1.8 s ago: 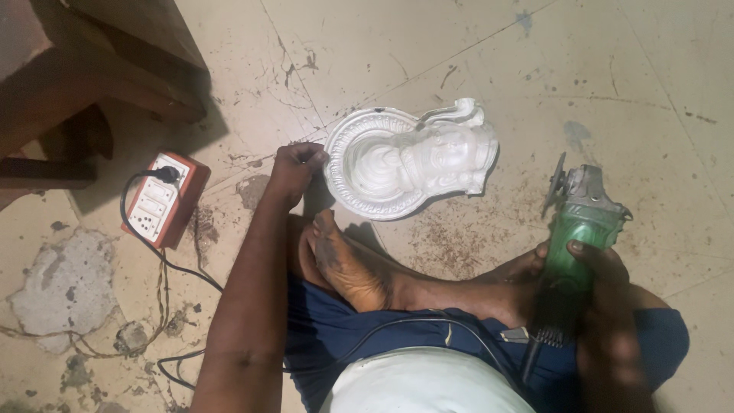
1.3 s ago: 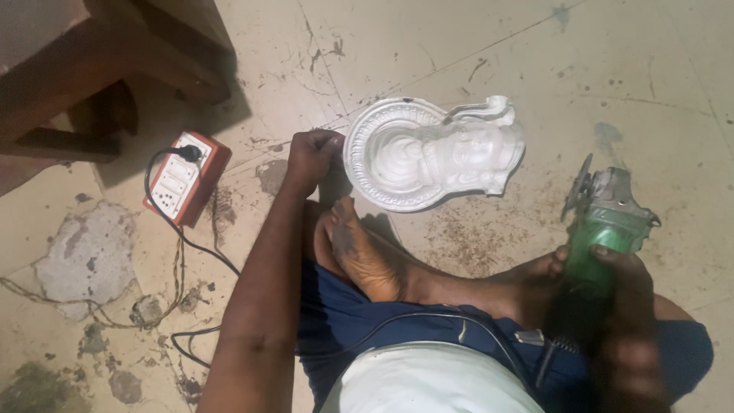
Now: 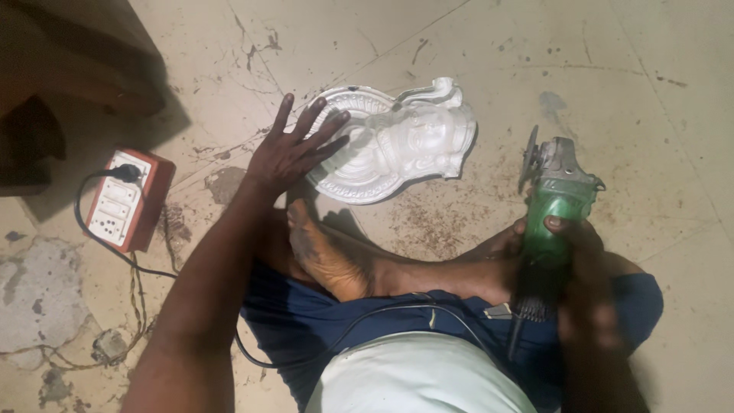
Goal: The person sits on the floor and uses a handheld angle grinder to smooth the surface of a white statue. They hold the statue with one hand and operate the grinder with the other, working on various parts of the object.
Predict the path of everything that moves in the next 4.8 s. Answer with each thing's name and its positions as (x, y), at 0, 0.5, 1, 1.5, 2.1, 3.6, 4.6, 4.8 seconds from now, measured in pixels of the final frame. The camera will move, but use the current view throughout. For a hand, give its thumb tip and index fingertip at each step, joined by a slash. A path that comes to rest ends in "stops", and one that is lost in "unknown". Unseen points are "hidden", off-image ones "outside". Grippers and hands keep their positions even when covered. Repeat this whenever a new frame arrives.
white deity head statue: (388, 142) (386, 142) (401, 146) (370, 103) (355, 104) (299, 113) (285, 163) (286, 161)
green corded angle grinder: (552, 226) (548, 228) (550, 223) (565, 218) (553, 216) (501, 205) (439, 145) (441, 145)
left hand: (313, 144)/(349, 132) (305, 157)/(340, 139) (340, 164)/(353, 152) (330, 48)/(329, 56) (306, 41)/(309, 47) (243, 103)/(226, 124) (252, 175)/(251, 167) (251, 174)/(251, 168)
right hand: (550, 222)/(528, 208) (549, 222)/(529, 193) (553, 220)/(532, 199) (574, 220)/(545, 186) (560, 218)/(539, 185) (488, 211)/(489, 190) (421, 149)/(425, 139) (424, 147)/(427, 137)

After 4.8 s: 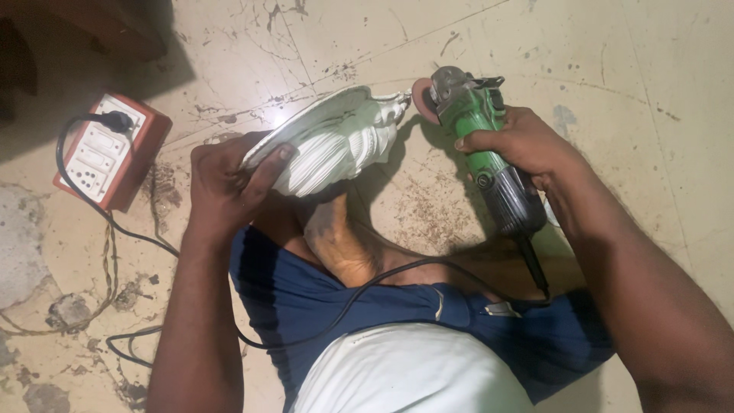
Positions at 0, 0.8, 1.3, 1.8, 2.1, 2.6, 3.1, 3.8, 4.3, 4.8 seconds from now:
white deity head statue: (328, 140) (329, 146) (333, 147) (332, 149) (335, 151) (335, 150) (336, 155) stops
green corded angle grinder: (482, 147) (486, 152) (486, 152) (485, 152) (487, 154) (489, 157) stops
left hand: (286, 148)/(284, 140) (286, 153)/(283, 142) (285, 156)/(282, 150) (286, 157)/(279, 152) (285, 159)/(280, 156) (285, 160)/(282, 150) (286, 164)/(282, 154) stops
right hand: (465, 147)/(466, 137) (465, 146)/(466, 141) (468, 146)/(464, 134) (466, 149)/(464, 138) (468, 150)/(465, 138) (468, 148)/(466, 143) (473, 149)/(472, 153) (471, 149)/(469, 145) (469, 154)/(470, 151) (469, 155)/(471, 154)

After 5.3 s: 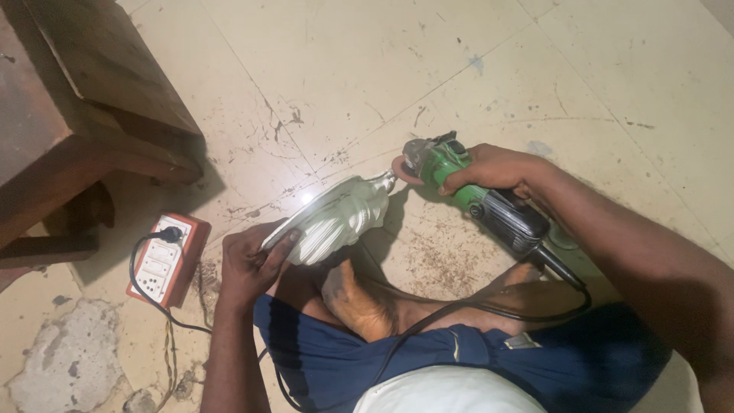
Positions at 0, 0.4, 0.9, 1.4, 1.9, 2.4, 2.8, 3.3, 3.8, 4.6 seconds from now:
white deity head statue: (333, 218) (333, 219) (331, 220) (332, 221) (326, 214) (321, 211) (319, 212) (326, 215) (326, 196) (326, 195)
green corded angle grinder: (471, 193) (474, 194) (472, 196) (471, 194) (500, 192) (508, 218) (508, 231) (488, 228) (526, 243) (539, 250)
left hand: (293, 233)/(290, 223) (294, 233)/(292, 224) (294, 235)/(292, 226) (294, 235)/(293, 225) (279, 220)/(279, 219) (262, 191)/(265, 196) (259, 189)/(262, 190) (266, 191)/(259, 191) (261, 175)/(265, 173) (262, 177)/(266, 179)
right hand: (449, 193)/(455, 189) (452, 193)/(458, 190) (452, 193)/(459, 191) (451, 193)/(460, 195) (476, 187)/(481, 190) (486, 211)/(484, 207) (485, 219)/(485, 224) (467, 219)/(466, 216) (520, 235)/(508, 229) (540, 246)/(519, 227)

